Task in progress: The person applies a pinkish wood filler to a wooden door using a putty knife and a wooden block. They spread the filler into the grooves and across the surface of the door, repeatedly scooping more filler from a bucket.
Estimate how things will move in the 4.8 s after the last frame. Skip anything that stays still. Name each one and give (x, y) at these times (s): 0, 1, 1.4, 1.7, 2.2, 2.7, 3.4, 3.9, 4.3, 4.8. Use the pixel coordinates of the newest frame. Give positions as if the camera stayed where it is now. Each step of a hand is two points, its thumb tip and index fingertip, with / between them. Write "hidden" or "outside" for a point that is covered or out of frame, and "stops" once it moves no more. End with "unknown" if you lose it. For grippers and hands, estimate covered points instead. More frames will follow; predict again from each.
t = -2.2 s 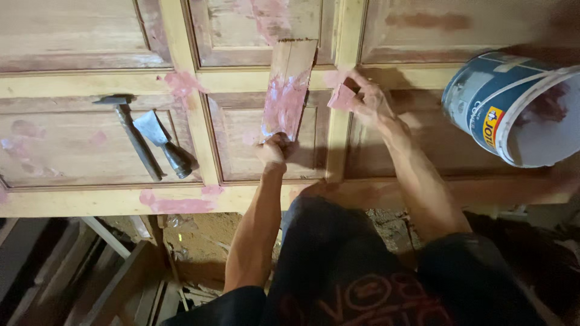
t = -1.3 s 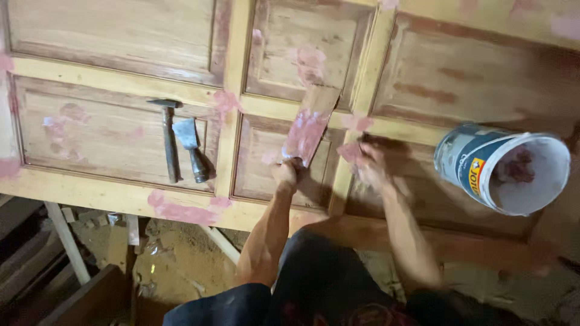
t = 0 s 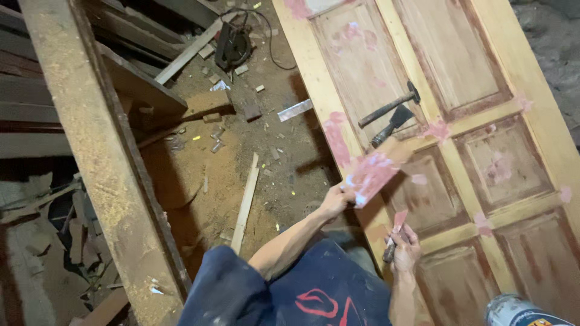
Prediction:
wooden board smeared with pink filler: (376, 171) (285, 176) (251, 125) (234, 76) (262, 33) outside outside outside outside outside
putty knife coated in pink filler: (396, 231) (357, 205) (324, 148) (283, 102) (272, 27) (275, 17) (305, 43) (303, 47) (287, 42) (288, 56)
left hand: (356, 197)/(355, 195) (287, 205)/(284, 202) (248, 154)/(248, 148) (230, 116)/(231, 112) (242, 71)/(247, 55) (262, 3)/outside (242, 8)/outside outside outside outside
right hand: (392, 228)/(402, 220) (358, 204)/(359, 198) (320, 154)/(324, 152) (283, 109)/(285, 105) (273, 38)/(274, 28) (275, 28)/(275, 17) (295, 52)/(301, 43) (292, 48)/(298, 48) (282, 40)/(287, 41) (279, 54)/(291, 54)

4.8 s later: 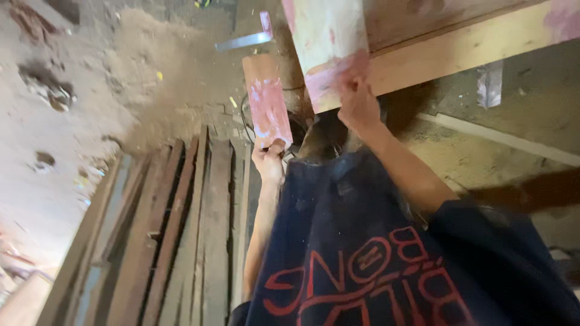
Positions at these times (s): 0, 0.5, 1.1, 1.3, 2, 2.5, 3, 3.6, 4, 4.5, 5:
wooden board smeared with pink filler: (267, 101) (264, 104) (261, 87) (271, 70) (306, 68) (304, 65) (293, 56) (282, 63) (268, 65) (276, 63) (262, 47)
putty knife coated in pink filler: (351, 85) (346, 76) (386, 78) (410, 70) outside outside outside outside outside outside outside
left hand: (280, 141)/(274, 131) (273, 143)/(268, 130) (272, 126)/(266, 118) (278, 114)/(270, 102) (333, 107)/(323, 101) (336, 100)/(319, 90) (326, 95)/(315, 87) (317, 93)/(309, 88) (305, 96)/(296, 93) (310, 93)/(302, 89) (293, 81)/(287, 83)
right hand: (347, 98)/(348, 80) (337, 80)/(346, 70) (379, 84)/(382, 83) (398, 82)/(398, 87) outside outside outside outside outside outside outside

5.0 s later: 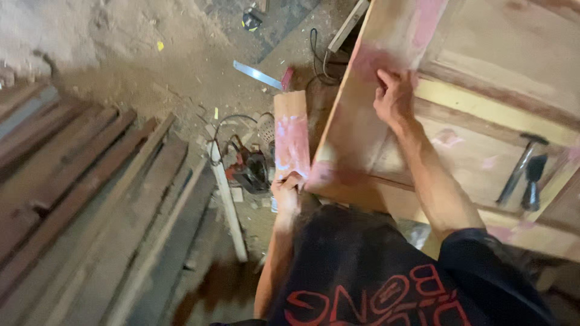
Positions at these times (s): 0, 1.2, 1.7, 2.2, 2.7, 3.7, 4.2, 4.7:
wooden board smeared with pink filler: (291, 136) (193, 102) (218, 72) outside outside outside outside outside
putty knife coated in pink filler: (385, 72) (367, 73) (358, 118) (331, 124) (332, 91) (386, 3) (356, 5) outside
left hand: (299, 174)/(294, 174) (189, 146)/(181, 150) (201, 117)/(196, 115) (237, 10)/outside outside outside outside outside
right hand: (380, 90)/(381, 74) (364, 87)/(367, 74) (347, 124)/(356, 121) (321, 128)/(331, 122) (326, 100)/(329, 94) outside outside outside

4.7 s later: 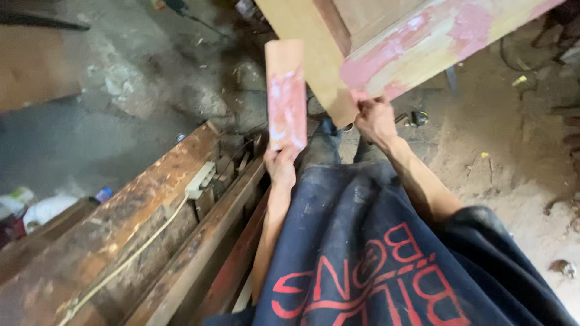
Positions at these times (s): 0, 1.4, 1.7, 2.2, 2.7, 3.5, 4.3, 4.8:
wooden board smeared with pink filler: (286, 96) (281, 65) (292, 65) (284, 66) (287, 64) (307, 27) (234, 47) (163, 19)
putty knife coated in pink filler: (362, 100) (362, 93) (368, 92) (339, 107) (376, 83) (381, 97) (332, 53) (297, 39)
left hand: (293, 148)/(286, 134) (263, 111)/(264, 97) (272, 112)/(275, 97) (264, 112)/(266, 94) (269, 109)/(270, 90) (297, 73)/(299, 55) (248, 92)/(242, 77) (180, 61)/(172, 53)
right hand: (360, 114)/(359, 107) (363, 114)/(364, 91) (360, 104)/(365, 95) (326, 124)/(331, 105) (366, 102)/(374, 88) (387, 88)/(393, 89) (332, 59)/(339, 46) (294, 42)/(298, 37)

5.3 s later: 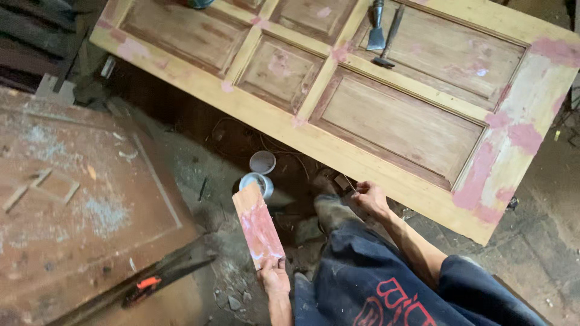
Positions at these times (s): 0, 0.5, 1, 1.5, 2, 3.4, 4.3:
wooden board smeared with pink filler: (258, 225) (256, 154) (271, 112) (250, 99) (278, 113) (289, 128) (230, 202)
putty knife coated in pink filler: (353, 187) (307, 144) (285, 129) (281, 118) (251, 157) (301, 147) (257, 175)
left hand: (270, 255)/(265, 254) (253, 183)/(254, 170) (261, 141)/(255, 141) (234, 142)/(237, 128) (240, 151)/(248, 133) (266, 163)/(272, 144) (243, 221)/(243, 221)
right hand: (354, 195)/(356, 188) (310, 156)/(310, 146) (295, 142)/(293, 131) (285, 135)/(283, 112) (259, 170)/(250, 152) (296, 158)/(297, 142) (259, 176)/(259, 173)

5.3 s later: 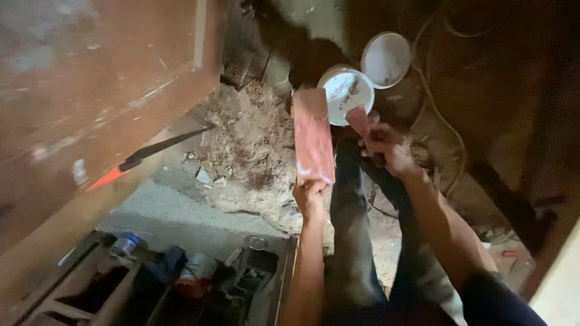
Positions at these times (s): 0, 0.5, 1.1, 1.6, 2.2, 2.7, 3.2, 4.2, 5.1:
wooden board smeared with pink filler: (313, 137) outside outside outside outside outside outside outside outside
putty knife coated in pink filler: (362, 128) outside outside outside outside outside outside outside outside
left hand: (321, 181)/(314, 175) (480, 304)/(497, 270) outside outside outside outside outside outside outside
right hand: (370, 142)/(366, 128) outside outside outside outside outside outside outside outside

